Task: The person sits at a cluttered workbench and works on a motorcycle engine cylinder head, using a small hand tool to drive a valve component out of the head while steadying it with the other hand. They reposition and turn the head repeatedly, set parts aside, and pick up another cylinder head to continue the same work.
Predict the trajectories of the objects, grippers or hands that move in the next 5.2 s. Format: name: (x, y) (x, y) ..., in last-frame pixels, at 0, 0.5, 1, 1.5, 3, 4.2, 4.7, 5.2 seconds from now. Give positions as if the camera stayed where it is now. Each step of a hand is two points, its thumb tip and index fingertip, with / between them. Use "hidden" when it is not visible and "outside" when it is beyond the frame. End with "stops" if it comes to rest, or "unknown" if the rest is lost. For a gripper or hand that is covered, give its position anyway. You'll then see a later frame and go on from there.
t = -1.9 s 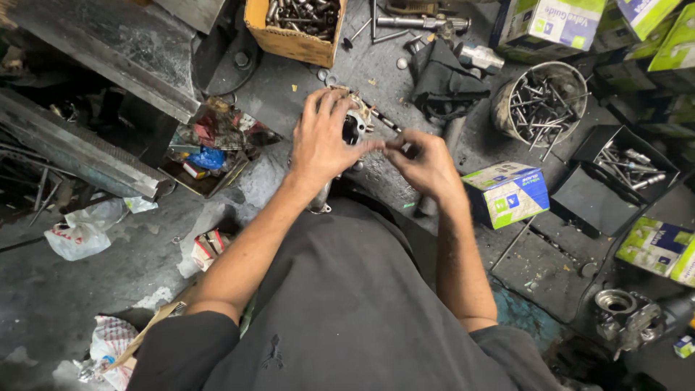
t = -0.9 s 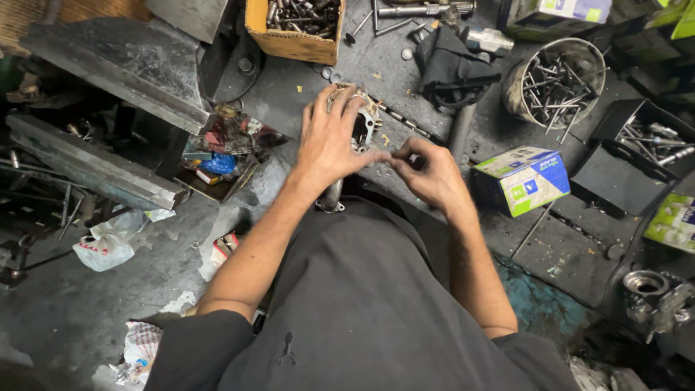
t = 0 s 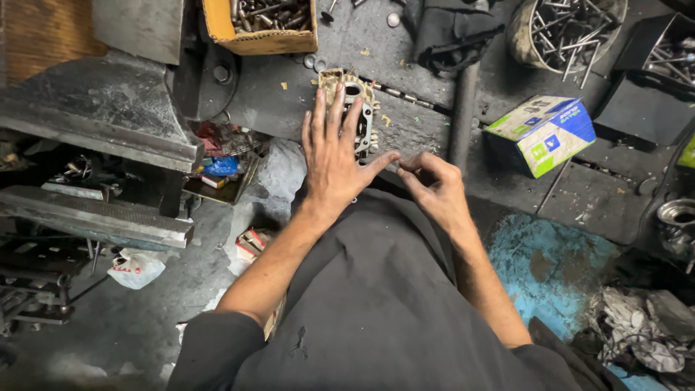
aluminium cylinder head with intake pipe: (350, 119) (352, 119) (348, 116) (345, 113) (344, 106) (344, 108) stops
yellow-handled utility knife: (417, 173) (413, 178) (410, 159) (413, 132) (412, 123) (410, 125) (404, 121) (400, 128)
left hand: (397, 155)/(355, 95) (397, 161)/(357, 95) (390, 150)/(341, 86) (389, 131)/(337, 83) (390, 110)/(339, 84) (389, 108)/(341, 81) (388, 119)/(337, 79) (378, 137)/(339, 79)
right hand: (401, 172)/(406, 168) (398, 175)/(405, 172) (394, 161)/(396, 155) (401, 140)/(397, 130) (400, 124)/(400, 115) (402, 128)/(400, 121) (395, 126)/(399, 105) (392, 130)/(387, 117)

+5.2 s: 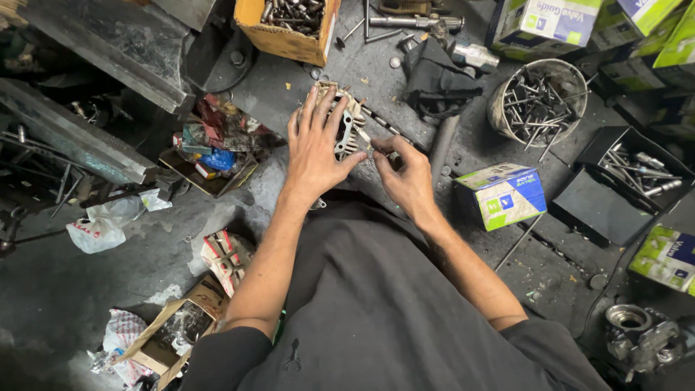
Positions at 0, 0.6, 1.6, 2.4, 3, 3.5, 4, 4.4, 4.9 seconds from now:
yellow-handled utility knife: (386, 155) (388, 154) (388, 154) (395, 152) (394, 150) (392, 180) (386, 160) (378, 157) (401, 132)
left hand: (364, 158)/(343, 96) (364, 158)/(344, 96) (357, 161)/(329, 97) (349, 175)/(336, 113) (348, 174)/(338, 115) (328, 149)/(331, 111) (297, 144)/(295, 104) (355, 167)/(294, 116) (348, 162)/(297, 117)
right hand: (377, 155)/(377, 143) (377, 153)/(378, 140) (377, 153)/(378, 146) (378, 149)/(378, 139) (380, 148)/(380, 136) (378, 174)/(372, 163) (381, 169)/(373, 153) (367, 163)/(362, 150) (391, 131)/(393, 120)

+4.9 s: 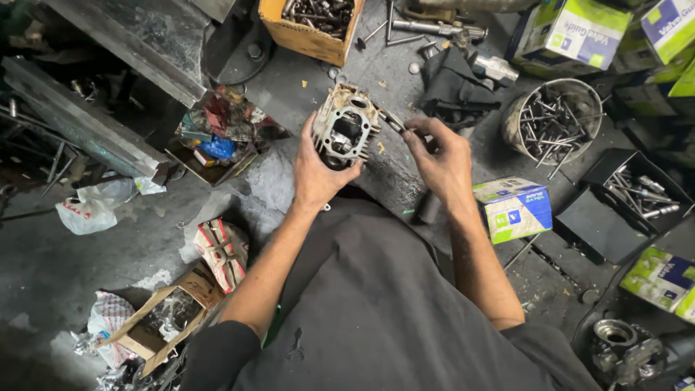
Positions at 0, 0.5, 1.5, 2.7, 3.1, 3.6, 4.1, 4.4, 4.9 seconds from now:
aluminium cylinder head with intake pipe: (346, 128) (370, 167) (394, 160) (392, 141) stops
yellow-handled utility knife: (417, 138) (440, 152) (421, 205) (419, 186) (420, 189) (436, 175) (426, 186) (429, 178) (434, 172)
left hand: (359, 163)/(311, 114) (359, 162)/(360, 140) (364, 178)/(408, 118) (393, 120)/(408, 96) (393, 123)/(409, 102) stops
right hand: (407, 136)/(410, 126) (422, 145)/(434, 121) (411, 203)/(421, 205) (400, 179)/(406, 172) (396, 183)/(405, 176) (416, 165)/(423, 161) (409, 169)/(416, 165) (411, 165)/(417, 159) (416, 160)/(424, 156)

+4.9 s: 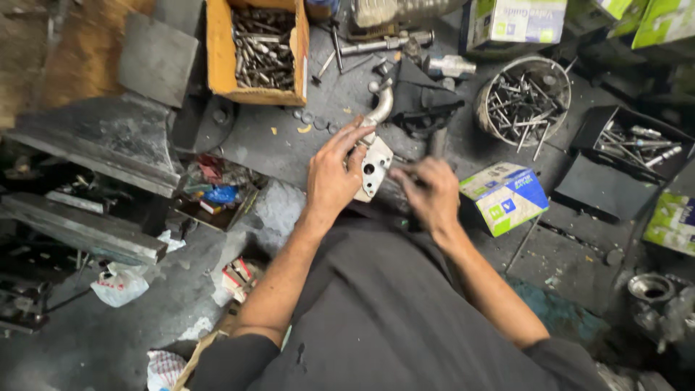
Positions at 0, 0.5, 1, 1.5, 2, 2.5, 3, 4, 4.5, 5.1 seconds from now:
yellow-handled utility knife: (415, 179) (414, 171) (412, 199) (401, 209) (403, 183) (396, 186) (392, 187) (412, 176) (415, 160) (416, 172)
right hand: (394, 172)/(401, 167) (395, 177)/(404, 172) (389, 192)/(397, 190) (381, 206)/(389, 201) (383, 183)/(390, 178) (377, 180)/(385, 175) (375, 181)/(382, 174) (391, 177)/(398, 169) (405, 163)/(411, 152) (399, 177)/(404, 168)

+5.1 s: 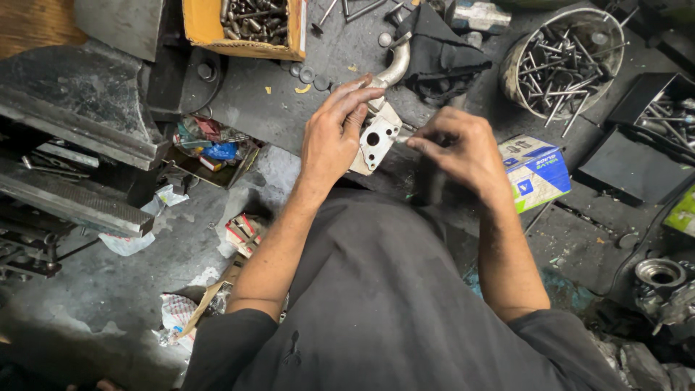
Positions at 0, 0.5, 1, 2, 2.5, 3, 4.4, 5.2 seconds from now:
yellow-handled utility knife: (430, 141) (408, 175) (424, 164) (410, 185) (410, 187) (420, 147) (405, 158) (419, 132)
right hand: (409, 146)/(416, 135) (389, 168)/(395, 162) (399, 159)/(405, 157) (388, 176)/(397, 174) (386, 178)/(391, 174) (405, 147)/(413, 141) (387, 152)/(398, 145) (399, 130)/(406, 123)

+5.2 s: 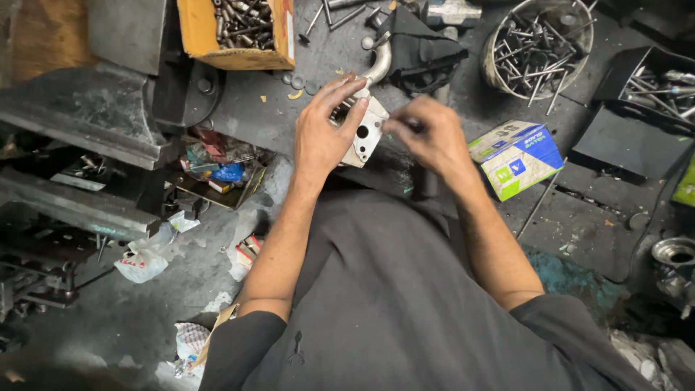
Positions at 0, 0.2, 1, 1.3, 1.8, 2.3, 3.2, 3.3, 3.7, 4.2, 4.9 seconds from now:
aluminium cylinder head with intake pipe: (359, 129) (359, 129) (329, 123) (334, 133) (371, 161) (342, 134) (358, 149) (365, 151) (351, 146) (350, 144) (379, 161)
yellow-handled utility knife: (408, 126) (406, 135) (449, 147) (441, 155) (454, 156) (449, 148) (444, 153) (443, 201) (602, 133) outside (693, 84)
left hand: (363, 102)/(361, 81) (365, 100)/(361, 77) (322, 113)/(308, 91) (289, 111)/(323, 106) (358, 138)/(399, 135) (392, 145)/(426, 161) (341, 153)/(348, 143) (348, 139)/(350, 119) (350, 126)/(341, 101) (348, 120)/(334, 102) (366, 185)/(340, 173)
right hand: (389, 126)/(395, 119) (386, 134)/(393, 124) (422, 130)/(428, 126) (422, 139)/(427, 136) (442, 133)/(438, 126) (433, 142)/(440, 133) (415, 144)/(427, 121) (425, 156)/(439, 119) (632, 112)/(653, 92) (688, 98)/outside (435, 137)/(431, 123)

